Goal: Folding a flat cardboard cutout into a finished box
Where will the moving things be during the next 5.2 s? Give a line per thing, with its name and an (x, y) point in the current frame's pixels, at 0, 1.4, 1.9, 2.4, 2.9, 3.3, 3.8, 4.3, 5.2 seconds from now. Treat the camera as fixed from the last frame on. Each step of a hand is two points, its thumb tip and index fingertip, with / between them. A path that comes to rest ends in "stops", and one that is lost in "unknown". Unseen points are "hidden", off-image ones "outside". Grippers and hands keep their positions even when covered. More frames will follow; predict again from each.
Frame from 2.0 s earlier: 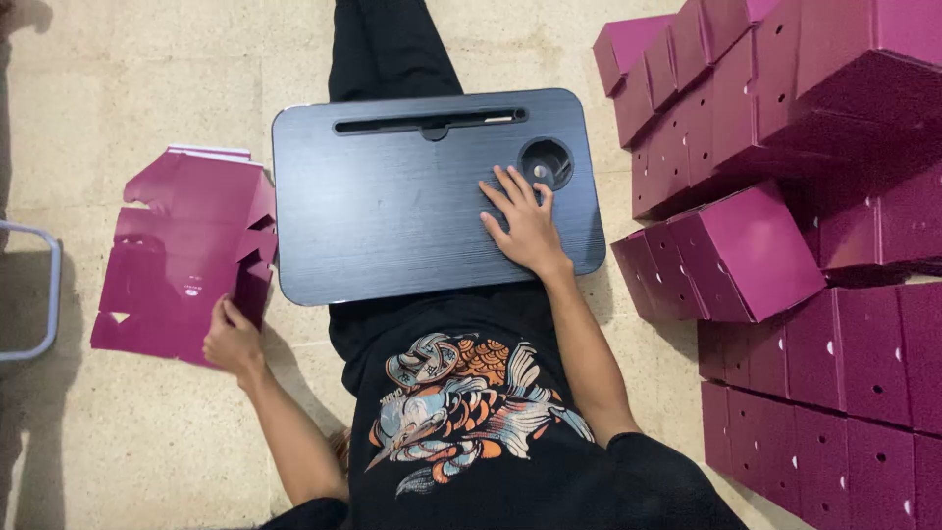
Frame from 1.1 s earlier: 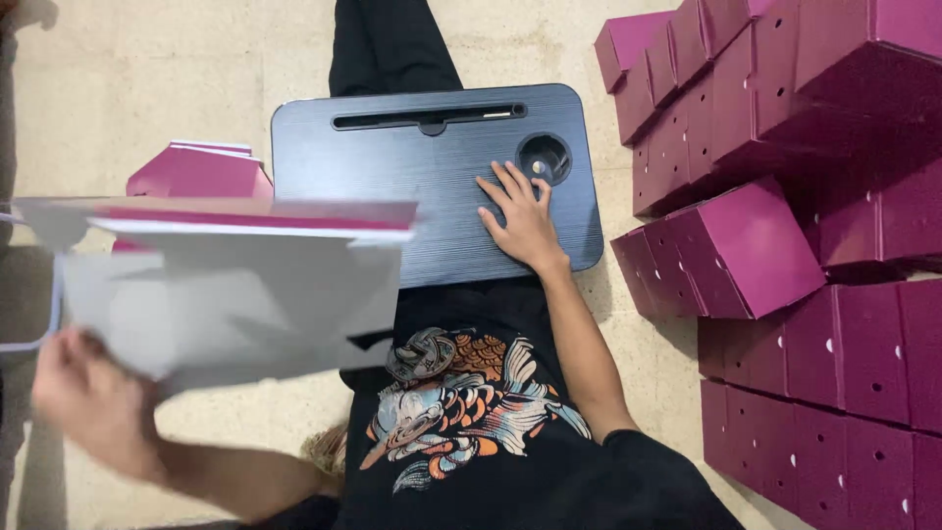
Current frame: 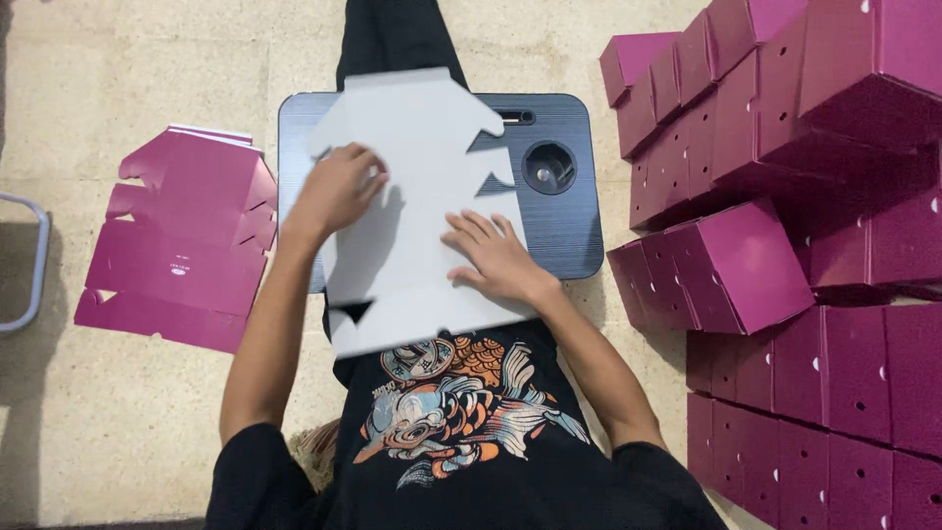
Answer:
magenta and white cardboard box cutout: (419, 218) (451, 223) (451, 223) (444, 224) (447, 248) stops
dark lap desk with cup holder: (440, 190) (441, 179) (442, 165) stops
left hand: (385, 177)/(384, 171) (411, 106)/(405, 77) (315, 138)/(284, 132) (407, 159)/(409, 129) (452, 193)/(450, 142) (454, 198)/(451, 143) (458, 191)/(450, 131) (448, 177)/(431, 138) (442, 175)/(422, 133)
right hand: (444, 278)/(445, 239) (547, 162)/(562, 147) (540, 180)/(577, 149) (529, 200)/(521, 171) (485, 174)/(488, 130) (469, 155)/(458, 113) (462, 161)/(460, 134) (467, 157)/(462, 138) (441, 144)/(437, 130)

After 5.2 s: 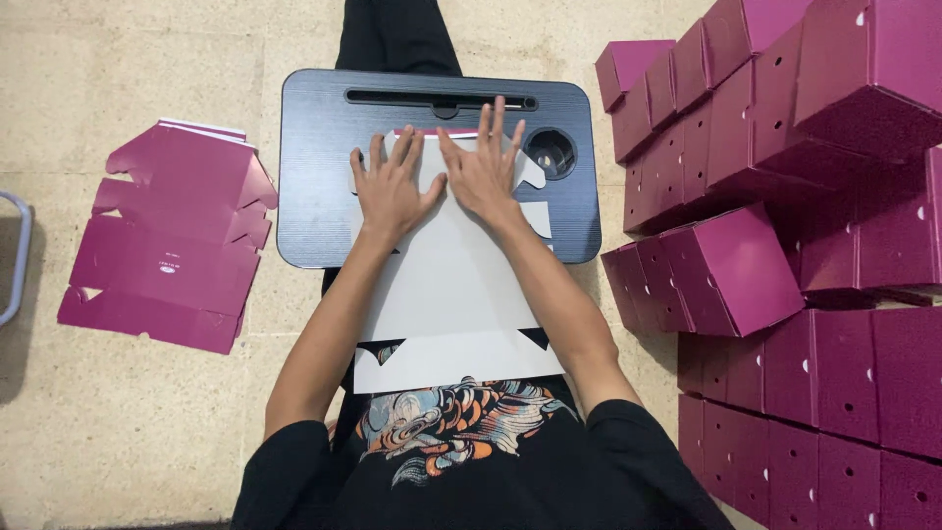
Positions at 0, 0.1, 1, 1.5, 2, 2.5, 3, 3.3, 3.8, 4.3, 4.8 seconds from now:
left hand: (441, 179)/(421, 137) (439, 175)/(418, 136) (432, 188)/(420, 136) (442, 178)/(421, 135) (443, 177)/(425, 137) (440, 174)/(422, 132) (428, 169)/(409, 140) (421, 171)/(416, 164) (414, 169)/(412, 137) (451, 167)/(441, 136) (491, 194)/(494, 164)
right hand: (440, 148)/(436, 134) (462, 150)/(454, 136) (425, 158)/(428, 129) (459, 154)/(457, 133) (498, 159)/(506, 136) (437, 157)/(429, 132) (486, 159)/(502, 137) (492, 164)/(511, 139) (493, 181)/(514, 132) (499, 173)/(511, 137) (514, 175)/(536, 131)

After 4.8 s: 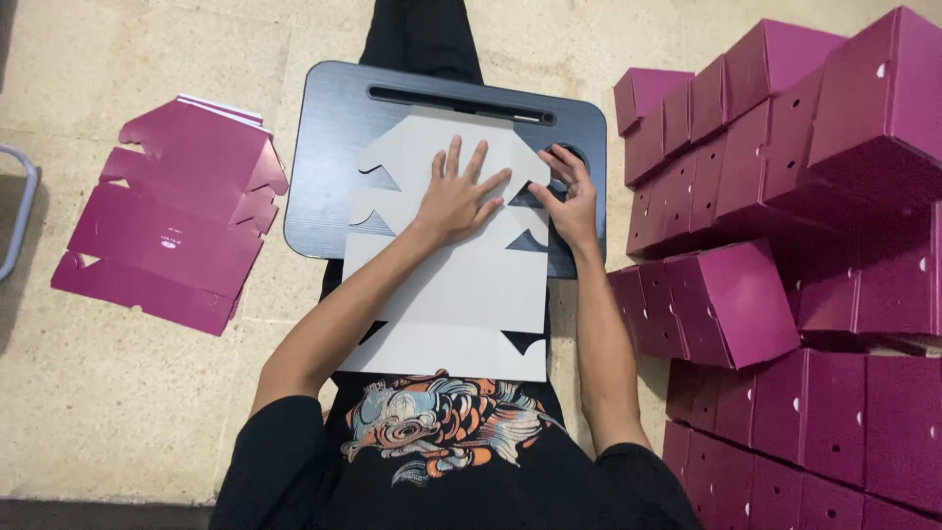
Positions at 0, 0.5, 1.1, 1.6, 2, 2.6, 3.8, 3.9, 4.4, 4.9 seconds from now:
left hand: (504, 201)/(509, 172) (491, 164)/(498, 150) (482, 170)/(498, 153) (483, 174)/(499, 144) (481, 170)/(500, 148) (483, 172)/(504, 144) (481, 168)/(501, 140) (482, 169)/(501, 143) (488, 167)/(496, 146) (495, 168)/(496, 145)
right hand: (528, 185)/(554, 144) (509, 198)/(506, 161) (503, 192)/(496, 179) (518, 131)/(538, 105) (518, 126)/(540, 105) (518, 128)/(543, 102) (508, 172)/(514, 128) (508, 171)/(515, 130) (518, 138)/(514, 136) (517, 137)/(516, 134)

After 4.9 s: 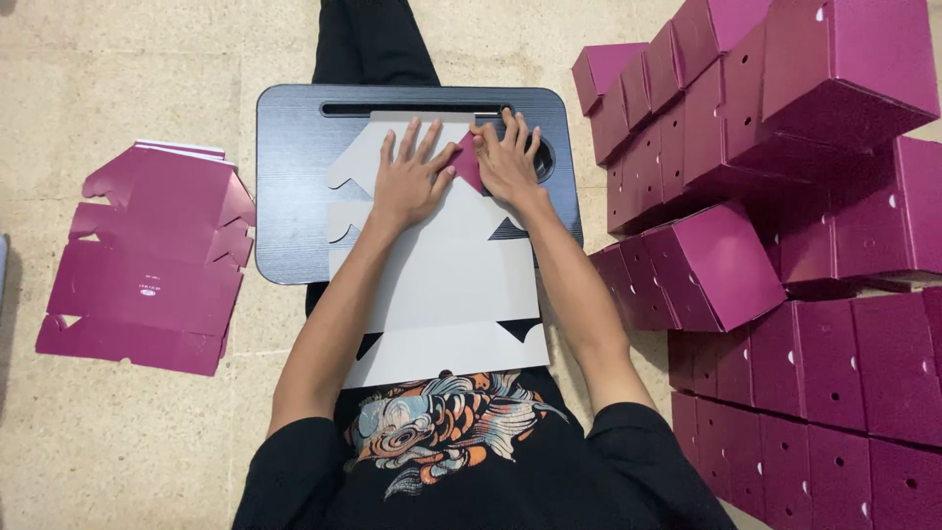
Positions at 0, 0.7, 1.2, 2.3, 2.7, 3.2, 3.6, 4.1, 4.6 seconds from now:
right hand: (474, 135)/(474, 131) (473, 134)/(478, 132) (464, 141)/(476, 135) (475, 209)/(479, 190) (484, 190)/(482, 182) (476, 140)/(481, 140) (470, 173)/(484, 166) (473, 202)/(486, 199) (478, 216)/(492, 217)

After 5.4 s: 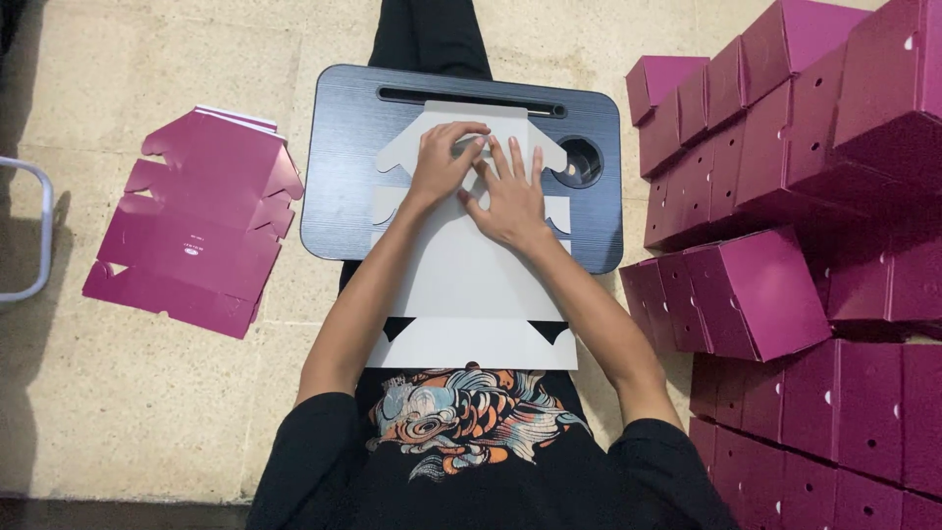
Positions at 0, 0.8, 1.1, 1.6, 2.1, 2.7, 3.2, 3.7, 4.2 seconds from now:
left hand: (485, 140)/(491, 128) (399, 175)/(350, 141) (412, 180)/(379, 149) (449, 181)/(449, 141) (426, 166)/(446, 147) (432, 160)/(439, 131) (434, 167)/(440, 131) (428, 169)/(441, 135) (433, 158)/(440, 138)
right hand: (458, 194)/(471, 159) (463, 186)/(473, 148) (462, 185)/(472, 148) (464, 191)/(462, 147) (466, 189)/(457, 163) stops

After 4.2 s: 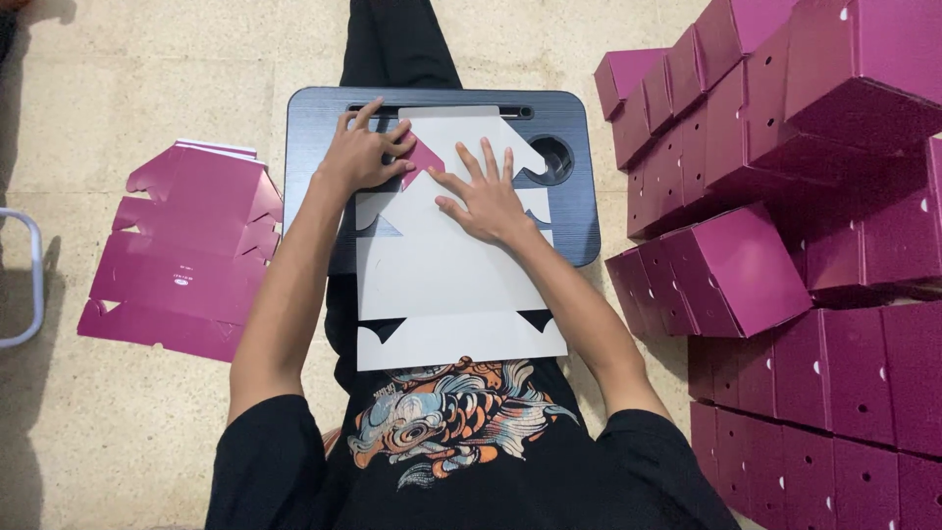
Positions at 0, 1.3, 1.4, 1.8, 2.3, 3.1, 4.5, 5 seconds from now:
magenta and white cardboard box cutout: (453, 233) (453, 230) (454, 229) (453, 232) (452, 232) (454, 208) (452, 228) (451, 233)
left hand: (409, 167)/(414, 147) (408, 171)/(412, 145) (408, 168)/(413, 141) (402, 159)/(413, 139) (406, 172)/(411, 112) (378, 141)/(368, 90) (477, 248)/(489, 213) (474, 258)/(484, 221)
right hand: (434, 201)/(431, 173) (436, 195)/(429, 169) (437, 195)/(430, 169) (438, 198)/(430, 170) (437, 196)/(431, 171) (519, 118)/(544, 92) (482, 151)/(473, 142) (400, 160)/(417, 104)

